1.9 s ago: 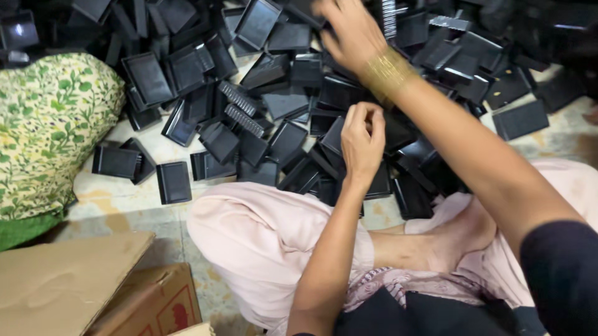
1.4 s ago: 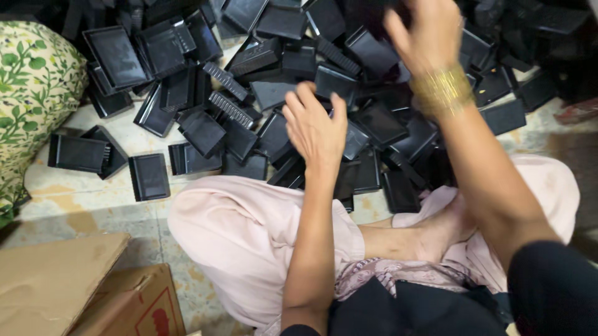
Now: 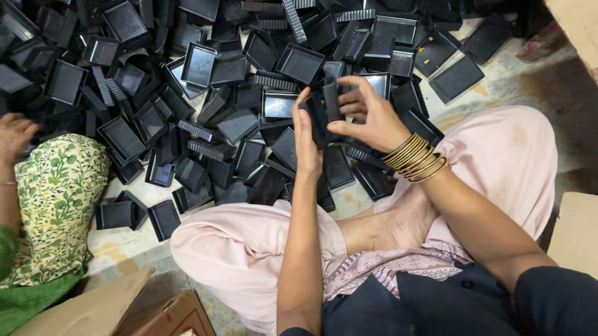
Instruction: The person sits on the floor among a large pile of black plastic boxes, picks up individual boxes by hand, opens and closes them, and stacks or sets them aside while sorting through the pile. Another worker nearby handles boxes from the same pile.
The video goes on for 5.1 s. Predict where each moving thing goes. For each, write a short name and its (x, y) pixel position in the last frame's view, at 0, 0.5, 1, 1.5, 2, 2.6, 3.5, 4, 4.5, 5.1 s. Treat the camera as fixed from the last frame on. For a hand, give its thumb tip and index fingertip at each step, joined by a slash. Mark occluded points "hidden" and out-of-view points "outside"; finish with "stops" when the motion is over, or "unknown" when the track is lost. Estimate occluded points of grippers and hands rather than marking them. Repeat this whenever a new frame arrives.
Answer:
black ribbed plastic box half: (315, 119) (317, 118) (308, 152) hidden hidden hidden hidden hidden hidden hidden
black plastic box lid: (333, 105) (328, 115) (313, 158) hidden hidden hidden hidden hidden hidden hidden
black ribbed plastic box half: (279, 105) (279, 105) (279, 105) (279, 105) (279, 105) (234, 129) (294, 125) (290, 125) (328, 128) hidden
black plastic box lid: hidden hidden hidden hidden hidden (298, 143) (304, 113) (296, 120) (330, 123) hidden
left hand: (299, 109)/(308, 88) (299, 113)/(308, 90) (258, 127)/(287, 139) (231, 133)/(243, 111) (306, 102)/(318, 94) (200, 129)/(211, 108) (271, 109)/(289, 92) (259, 116)/(274, 97) (269, 125)/(284, 120) (223, 126)/(240, 121)
right hand: (331, 131)/(339, 85) (322, 144)/(323, 88) (321, 165)/(318, 144) (561, 8)/outside (362, 88)/(362, 79) (307, 161)/(308, 127) (309, 137)/(312, 93) (303, 144)/(306, 101) (353, 141)/(359, 118) (368, 104)/(369, 87)

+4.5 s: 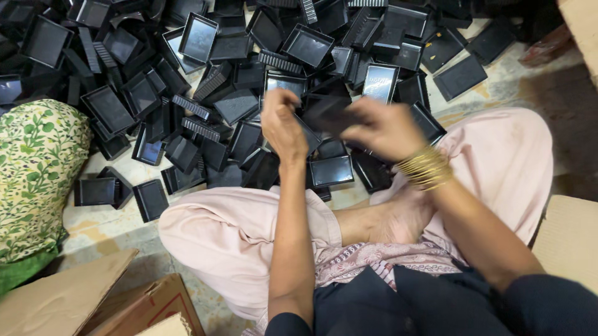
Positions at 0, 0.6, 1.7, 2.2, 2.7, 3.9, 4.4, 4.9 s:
black ribbed plastic box half: (284, 86) (284, 86) (295, 96) (299, 103) (308, 113) outside hidden hidden
black plastic box lid: hidden hidden (348, 90) (330, 96) (322, 98) outside hidden hidden
left hand: (272, 106)/(286, 103) (221, 105)/(239, 102) (284, 106)/(274, 80) (281, 97)/(295, 76) (285, 93)/(290, 72) (264, 93)/(276, 90) (310, 92)/(313, 97) (318, 94)/(322, 97)
right hand: (354, 131)/(362, 109) (373, 95)/(375, 78) (342, 104)/(360, 79) (332, 119)/(342, 88) (319, 126)/(326, 72) outside (352, 8)/outside unknown

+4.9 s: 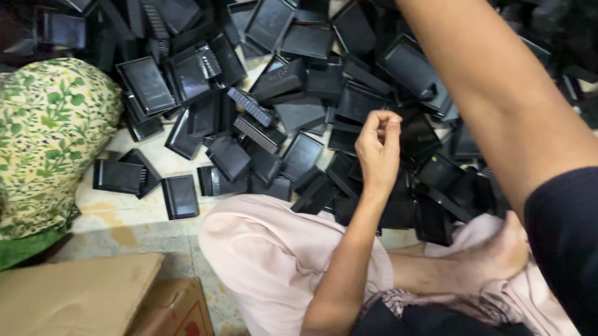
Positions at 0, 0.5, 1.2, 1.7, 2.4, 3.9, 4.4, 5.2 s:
black ribbed plastic box half: hidden hidden (343, 114) (365, 122) (375, 131) hidden hidden hidden
left hand: (394, 118)/(396, 121) (339, 111)/(345, 103) (364, 108)/(362, 99) (353, 114)/(377, 104) (366, 112)/(373, 85) (335, 114)/(350, 106) (309, 117)/(329, 111) (388, 143)/(389, 126)

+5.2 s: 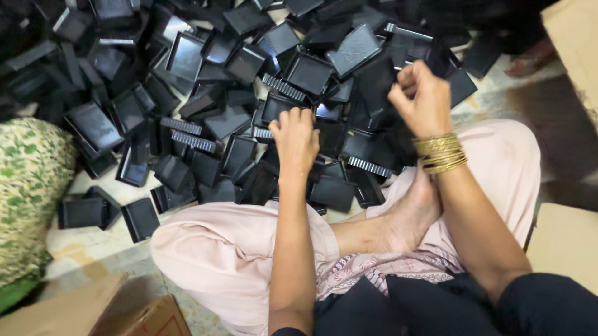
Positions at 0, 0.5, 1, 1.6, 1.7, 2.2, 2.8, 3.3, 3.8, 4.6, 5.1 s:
black ribbed plastic box half: (285, 114) (312, 114) (300, 114) (312, 121) (311, 120) (312, 119) (309, 118) (300, 146) hidden hidden hidden
black plastic box lid: hidden (333, 113) (326, 121) (324, 114) (322, 117) (325, 116) (314, 114) (305, 153) hidden hidden hidden
black embossed plastic box lid: (354, 50) (354, 50) (354, 50) (354, 50) (354, 50) (354, 50) (354, 50) (354, 50) (354, 50) (321, 115) (279, 116)
left hand: (316, 131)/(310, 116) (325, 135)/(300, 98) (277, 106)/(287, 87) (299, 110)/(307, 86) (299, 109)/(307, 85) (301, 109)/(308, 84) (284, 112)/(293, 89) (244, 123)/(274, 141) (251, 111)/(266, 105) (300, 104)/(321, 93) (247, 106)/(264, 85)
right hand: (392, 82)/(401, 75) (334, 131)/(347, 116) (327, 141)/(338, 119) (322, 132)/(329, 84) (322, 131)/(328, 83) (324, 129)/(333, 79) (317, 141)/(322, 83) (317, 164)/(321, 145) unknown

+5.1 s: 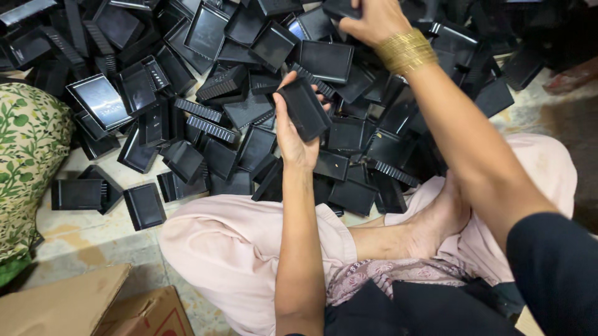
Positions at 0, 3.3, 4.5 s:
black ribbed plastic box half: hidden (307, 107) (328, 119)
black plastic box lid: hidden (370, 9) (339, 120)
left hand: (272, 95)/(292, 73) (324, 129)/(315, 120) (291, 105)/(308, 87)
right hand: (349, 19)/outside (358, 24)/outside (340, 149)/(346, 104)

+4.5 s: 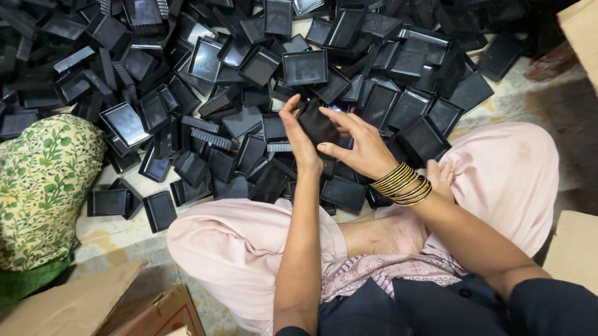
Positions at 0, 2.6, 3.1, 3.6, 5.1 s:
black ribbed plastic box half: hidden hidden (328, 111) (326, 117) (344, 142)
black plastic box lid: hidden (374, 13) (349, 131) (343, 106) (351, 140)
left hand: (280, 114)/(296, 98) (379, 134)/(377, 124) (324, 115)/(324, 103) (315, 111)/(318, 84) (300, 119)/(317, 124)
right hand: (323, 147)/(325, 107) (387, 16)/(392, 7) (341, 155)/(352, 125) (345, 128)/(360, 86) (362, 149)/(366, 127)

